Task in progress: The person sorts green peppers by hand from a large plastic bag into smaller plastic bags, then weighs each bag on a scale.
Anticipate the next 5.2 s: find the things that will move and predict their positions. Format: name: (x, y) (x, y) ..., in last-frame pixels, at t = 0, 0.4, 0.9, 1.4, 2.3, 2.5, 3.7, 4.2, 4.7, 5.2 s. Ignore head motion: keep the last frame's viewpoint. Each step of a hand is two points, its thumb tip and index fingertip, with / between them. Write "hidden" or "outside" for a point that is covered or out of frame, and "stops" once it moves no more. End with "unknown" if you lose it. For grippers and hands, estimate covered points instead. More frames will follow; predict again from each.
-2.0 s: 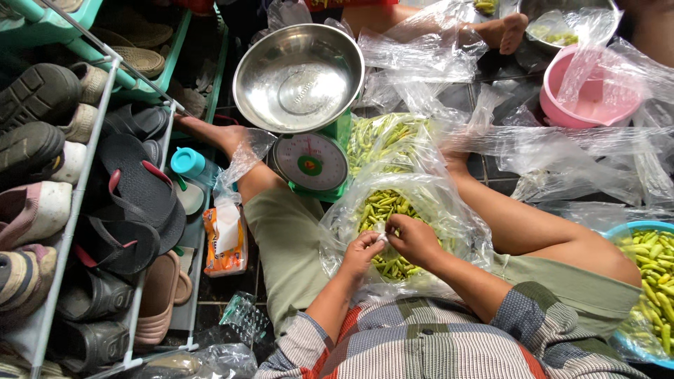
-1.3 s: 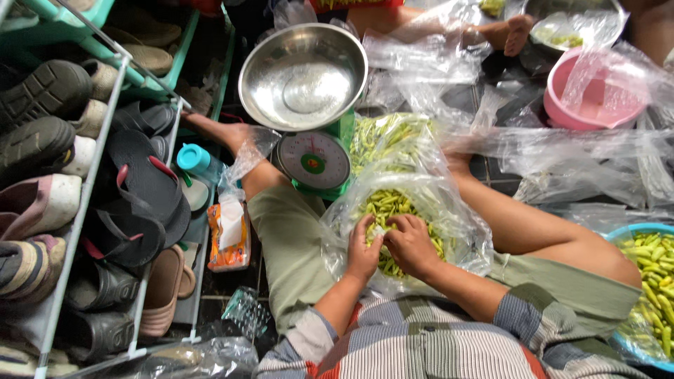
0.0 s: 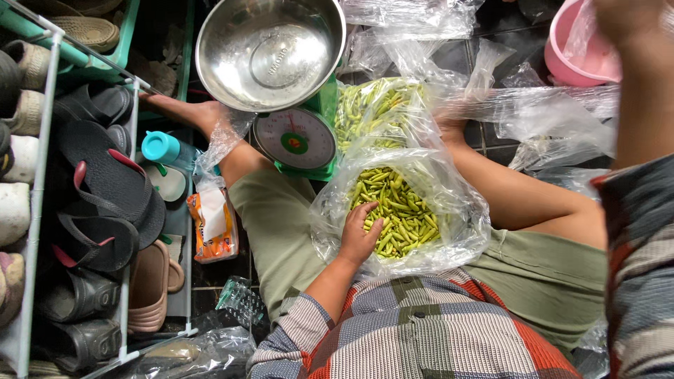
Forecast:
small clear plastic bag: (483, 67) (484, 72) (397, 124) (370, 168) (362, 201) (346, 203) (379, 220) (377, 219) (388, 262) (373, 251)
left hand: (381, 219)/(376, 203) (380, 223)/(377, 209) (399, 225)/(371, 189) (374, 215)/(377, 211) (378, 222)/(382, 223) (384, 223)/(385, 222) (382, 231)/(382, 224) (395, 234)/(394, 228) (406, 272)/(402, 213) (396, 245)/(379, 220)
right hand: outside/(584, 0) (483, 90)/(494, 87) (420, 171)/(421, 165) (409, 214)/(395, 208) (391, 239)/(396, 222) (396, 218)/(393, 212) (398, 222)/(396, 215) (410, 238)/(397, 236) (404, 263)/(408, 268) (388, 195)/(381, 184)

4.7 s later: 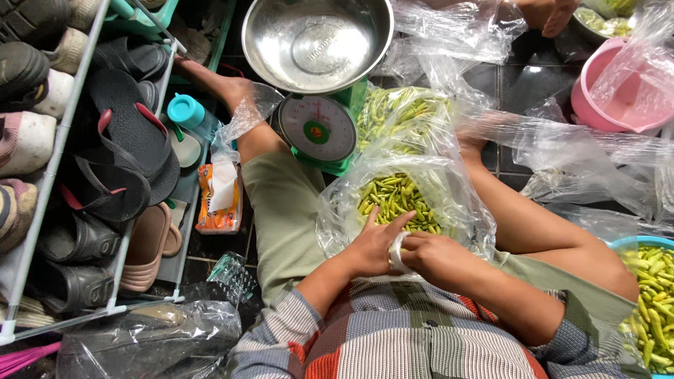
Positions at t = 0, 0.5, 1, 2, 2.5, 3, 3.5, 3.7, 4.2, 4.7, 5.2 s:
small clear plastic bag: (398, 253) (389, 242) (382, 236) (375, 226) (395, 212) (391, 224) (387, 221) (376, 219) (377, 212) (379, 217) (384, 211)
handful of green peppers: hidden hidden hidden (410, 213) (412, 204) (395, 216) (387, 215) (377, 216) (377, 210) (380, 214) (384, 211)
left hand: (408, 271)/(414, 213) (404, 242)/(391, 215) (394, 240)/(381, 209) (394, 235)/(374, 200) (410, 226)/(394, 187) (402, 234)/(389, 189) (398, 233)/(376, 185) (389, 232)/(362, 186) (388, 227)/(360, 182) (392, 228)/(373, 183) (397, 230)/(387, 199)
right hand: (408, 261)/(411, 267) (399, 197)/(394, 185) (379, 204)/(386, 185) (412, 223)/(400, 206) (421, 218)/(407, 192) (406, 228)/(391, 210) (405, 210)/(387, 206) (457, 173)/(448, 156) (438, 105)/(437, 96) (389, 206)/(384, 192) (390, 192)/(384, 174)

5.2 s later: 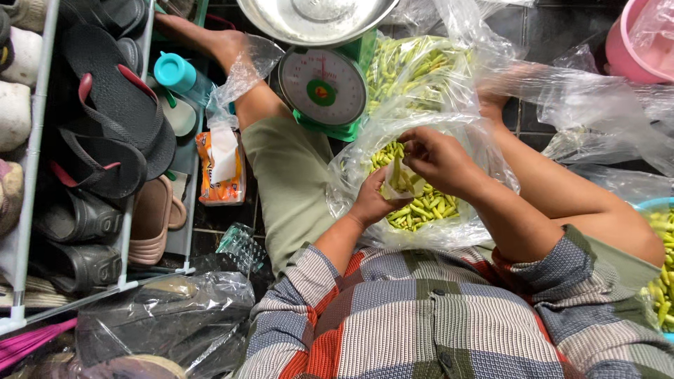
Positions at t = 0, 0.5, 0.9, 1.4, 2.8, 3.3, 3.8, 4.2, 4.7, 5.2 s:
small clear plastic bag: (400, 181) (384, 179) (381, 184) (387, 188) (395, 185) (396, 180) (394, 181) (386, 180) (391, 176) (400, 177)
handful of green peppers: (400, 181) (389, 171) (388, 177) (387, 188) (395, 186) hidden hidden hidden hidden hidden
handful of green peppers: hidden hidden hidden hidden (435, 176) (402, 171) (396, 183) (386, 178) (391, 178) (400, 177)
left hand: (413, 201)/(403, 168) (399, 198)/(386, 155) (401, 209)/(396, 161) (398, 208)/(386, 159) (405, 198)/(378, 148) (412, 196)/(384, 146) (412, 199)/(380, 146) (403, 200)/(370, 149) (409, 197)/(373, 146) (390, 180)/(369, 156)
right hand: (408, 161)/(402, 141) (385, 198)/(394, 192) (380, 211)/(391, 202) (407, 179)/(404, 171) (430, 195)/(423, 180) (404, 187)/(394, 166) (410, 186)/(395, 180) (390, 197)/(387, 180) (408, 174)/(403, 161) (409, 169)/(408, 162)

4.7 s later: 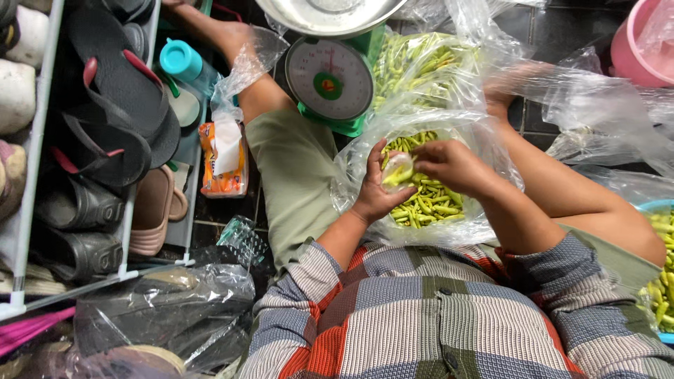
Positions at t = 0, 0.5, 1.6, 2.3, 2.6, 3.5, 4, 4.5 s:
small clear plastic bag: (397, 169) (405, 171) (393, 169) (396, 177) (399, 180) (416, 182) (410, 180) (411, 175)
handful of green peppers: hidden hidden hidden hidden (413, 209) (423, 178) (413, 179) hidden
left hand: (415, 191)/(381, 139) (396, 173)/(376, 149) (384, 170)/(364, 149) (387, 172)/(368, 152) (389, 176)/(372, 154) (407, 179)/(391, 157) (401, 179)/(386, 158) (398, 176)/(384, 155)
right hand: (415, 168)/(410, 155) (415, 163)/(415, 156) (418, 145)/(416, 134) (406, 226)/(408, 200) (423, 220)/(408, 206) (437, 178)/(414, 160) (422, 170)/(418, 160) (420, 189)/(420, 172)

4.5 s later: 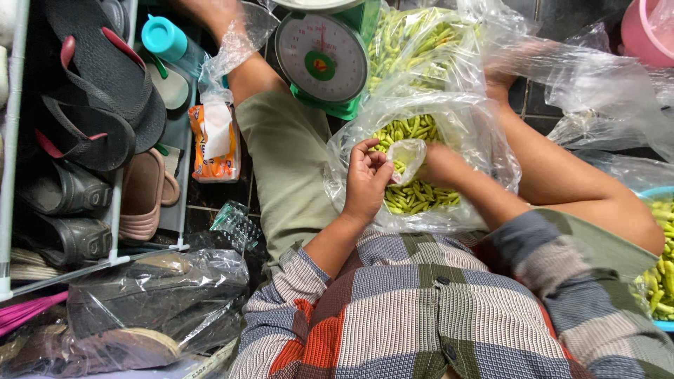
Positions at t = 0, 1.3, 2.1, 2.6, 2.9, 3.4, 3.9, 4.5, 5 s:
small clear plastic bag: (405, 161) (422, 172) (410, 168) (414, 163) (426, 115) outside outside outside outside
handful of green peppers: hidden (437, 165) (408, 171) (408, 166) hidden hidden hidden hidden hidden
left hand: (390, 163)/(375, 141) (411, 173)/(399, 149) (396, 170)/(382, 144) (396, 167)/(381, 144) (378, 156)/(371, 145) (393, 174)/(393, 161) (393, 172)/(391, 152) (394, 173)/(392, 155) (387, 170)/(375, 145)
right hand: (415, 175)/(415, 157) (451, 179)/(436, 161) (420, 166)/(420, 150) (402, 189)/(405, 156) (423, 114)/(412, 103) outside (406, 183)/(403, 171) (403, 98)/(428, 58) outside

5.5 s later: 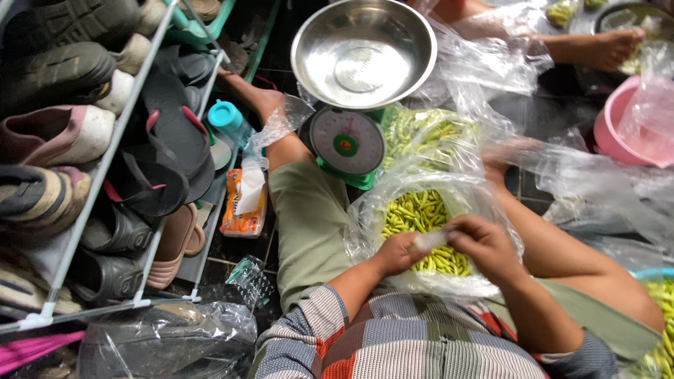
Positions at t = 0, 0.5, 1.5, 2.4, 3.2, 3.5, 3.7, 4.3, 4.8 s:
small clear plastic bag: (423, 244) (410, 252) (413, 239) (413, 241) (401, 235) (401, 241) (398, 236) (401, 238) (409, 238)
left hand: (427, 253)/(425, 243) (422, 252)/(423, 248) (419, 242)/(415, 238) (423, 235)/(431, 220) (414, 239)/(413, 233) (415, 245)/(413, 245) (407, 237)/(407, 238) (412, 236)/(410, 241) (410, 230)/(420, 229)
right hand: (450, 238)/(445, 225) (435, 252)/(427, 247) (455, 247)/(459, 249) (433, 238)/(434, 236) (418, 237)/(420, 232) (421, 238)/(418, 232) (416, 240)/(415, 231) (412, 241)/(417, 241) (420, 239)/(423, 240)

